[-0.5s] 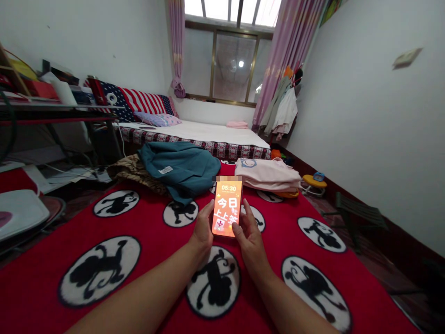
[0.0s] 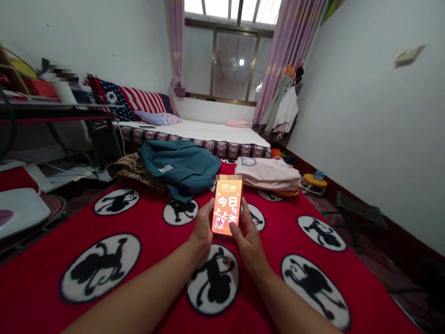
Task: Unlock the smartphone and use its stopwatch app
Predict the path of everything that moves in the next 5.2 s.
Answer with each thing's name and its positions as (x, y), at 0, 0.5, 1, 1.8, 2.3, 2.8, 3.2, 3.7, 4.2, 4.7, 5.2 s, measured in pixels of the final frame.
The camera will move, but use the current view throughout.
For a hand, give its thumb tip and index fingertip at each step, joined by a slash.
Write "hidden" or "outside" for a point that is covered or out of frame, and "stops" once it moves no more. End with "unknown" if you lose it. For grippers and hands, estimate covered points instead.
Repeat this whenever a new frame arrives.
right hand: (232, 221)/(244, 198) (229, 223)/(242, 199) (231, 223)/(239, 203) (234, 227)/(232, 201) (230, 219)/(231, 200) (239, 210)/(247, 192) (238, 209)/(239, 189) (238, 209)/(241, 198) (235, 212)/(237, 200) (228, 221)/(235, 200) (229, 222)/(235, 200)

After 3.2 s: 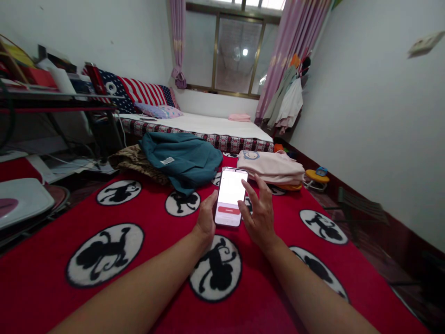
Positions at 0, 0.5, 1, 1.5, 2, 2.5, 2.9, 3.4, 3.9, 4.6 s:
black smartphone: (231, 197) (231, 197) (231, 197) (229, 196) (229, 196) (229, 196) (230, 196) (226, 192) (222, 189) (221, 189)
left hand: (219, 189)/(228, 189) (218, 190)/(227, 189) (218, 189)/(227, 189) (217, 188)/(226, 189) (217, 188)/(225, 189) (218, 189)/(225, 189) (218, 189)/(225, 189) (213, 187)/(221, 186) (209, 184)/(218, 181) (222, 200)/(219, 183)
right hand: (241, 201)/(242, 181) (240, 201)/(243, 190) (237, 203)/(239, 193) (231, 212)/(238, 192) (231, 213)/(237, 192) unknown

